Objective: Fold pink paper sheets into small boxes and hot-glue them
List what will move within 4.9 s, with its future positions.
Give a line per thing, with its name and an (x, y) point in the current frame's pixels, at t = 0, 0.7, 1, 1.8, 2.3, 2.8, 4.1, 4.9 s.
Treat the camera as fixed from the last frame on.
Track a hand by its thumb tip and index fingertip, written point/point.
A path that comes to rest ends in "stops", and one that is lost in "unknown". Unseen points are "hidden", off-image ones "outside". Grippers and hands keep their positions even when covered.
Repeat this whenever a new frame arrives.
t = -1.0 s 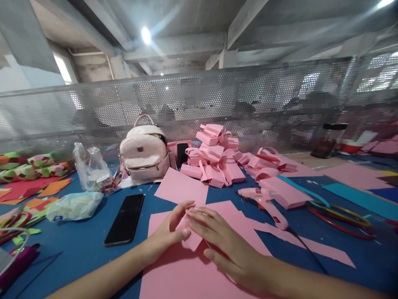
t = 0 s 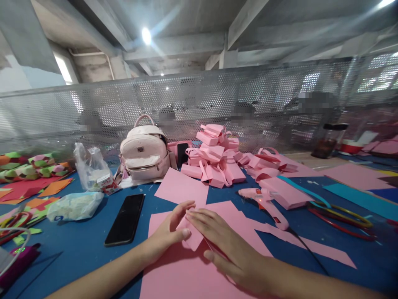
folded pink paper box: (194, 233) (195, 233) (195, 231) (189, 225) (191, 223) (190, 224) (189, 220) (188, 219)
left hand: (191, 231)/(195, 202) (192, 235)/(196, 202) (202, 261)/(187, 195) (189, 240)/(178, 193) (191, 238)/(181, 194) (192, 241)/(182, 194) (184, 221)/(177, 192) (184, 216)/(177, 192)
right hand: (203, 255)/(187, 218) (204, 249)/(188, 222) (193, 244)/(203, 240) (183, 219)/(192, 228) (184, 222)/(193, 229) (185, 226)/(194, 233) (187, 217)/(194, 223) (184, 219)/(194, 222)

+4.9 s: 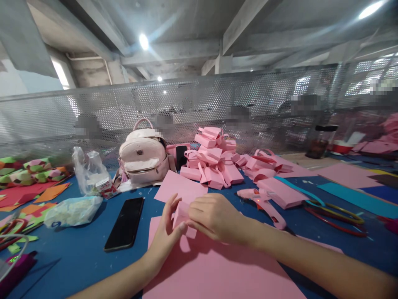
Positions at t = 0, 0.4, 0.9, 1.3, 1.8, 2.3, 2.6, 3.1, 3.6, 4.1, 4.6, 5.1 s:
right hand: (185, 220)/(195, 223) (187, 222)/(199, 225) (189, 219)/(198, 226) (189, 216)/(196, 222) (191, 218)/(197, 224) (191, 220)/(198, 226) (191, 218)/(192, 222) (190, 217)/(188, 218) (195, 211)/(199, 216) (191, 221)/(197, 223) (191, 217)/(200, 223) (191, 218)/(199, 219)

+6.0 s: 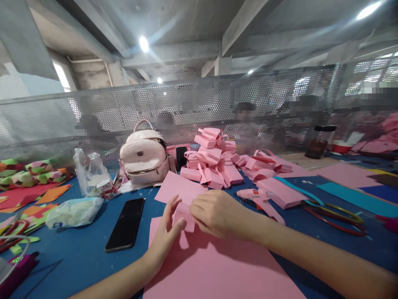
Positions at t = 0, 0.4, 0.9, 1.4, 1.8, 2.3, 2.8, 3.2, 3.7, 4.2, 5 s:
right hand: (194, 216)/(198, 219) (194, 214)/(199, 220) (191, 217)/(195, 221) (194, 211)/(193, 218) (191, 216)/(197, 219) (189, 221)/(192, 224) (190, 221)/(194, 221) (194, 222)/(199, 226) (196, 222)/(200, 226) (201, 224)/(204, 228) (195, 210)/(204, 215)

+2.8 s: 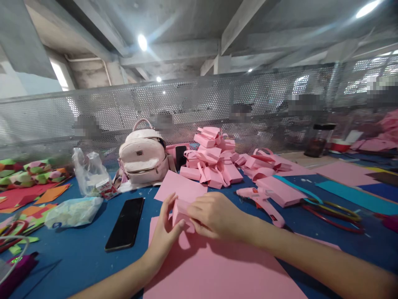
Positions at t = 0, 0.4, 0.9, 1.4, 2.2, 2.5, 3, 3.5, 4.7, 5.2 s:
folded pink paper box: (187, 217) (187, 216) (187, 216) (187, 217) (186, 208) (188, 211) (196, 218) (203, 226) (196, 237) (199, 243)
right hand: (190, 220)/(194, 220) (194, 221)/(199, 224) (196, 221)/(200, 225) (201, 223)/(203, 226) (195, 209)/(204, 214) (200, 207)/(195, 209) (205, 205)/(199, 206) (206, 200)/(207, 210) (204, 218)/(190, 198) (257, 216)/(273, 228)

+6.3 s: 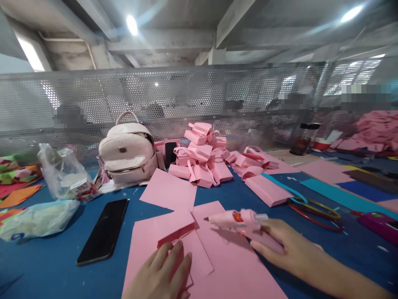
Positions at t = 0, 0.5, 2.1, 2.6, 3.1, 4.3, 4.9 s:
folded pink paper box: (185, 244) (183, 246) hidden hidden (184, 245) (176, 246) (178, 246)
pink hot glue gun: (246, 225) (219, 240) hidden hidden (222, 238) (188, 262) (196, 249)
right hand: (250, 239)/(241, 225) (228, 250)/(230, 255) unknown

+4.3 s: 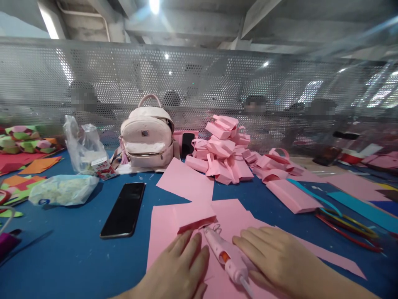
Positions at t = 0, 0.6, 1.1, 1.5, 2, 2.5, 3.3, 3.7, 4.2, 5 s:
pink hot glue gun: (228, 259) (232, 247) (238, 245) (241, 252) (253, 255) (278, 196) (273, 200) stops
left hand: (207, 282)/(208, 246) (206, 282)/(208, 247) (206, 283)/(207, 247) (205, 283)/(207, 247) (207, 284)/(208, 248) (207, 291)/(207, 249) (206, 280)/(208, 248) (206, 281)/(209, 249) (203, 276)/(207, 246) (202, 276)/(206, 244)
right hand: (241, 255)/(235, 248) (240, 251)/(244, 254) (247, 246)/(248, 249) (254, 256)/(250, 251) (274, 262)/(258, 247) (275, 199)/(277, 211) unknown

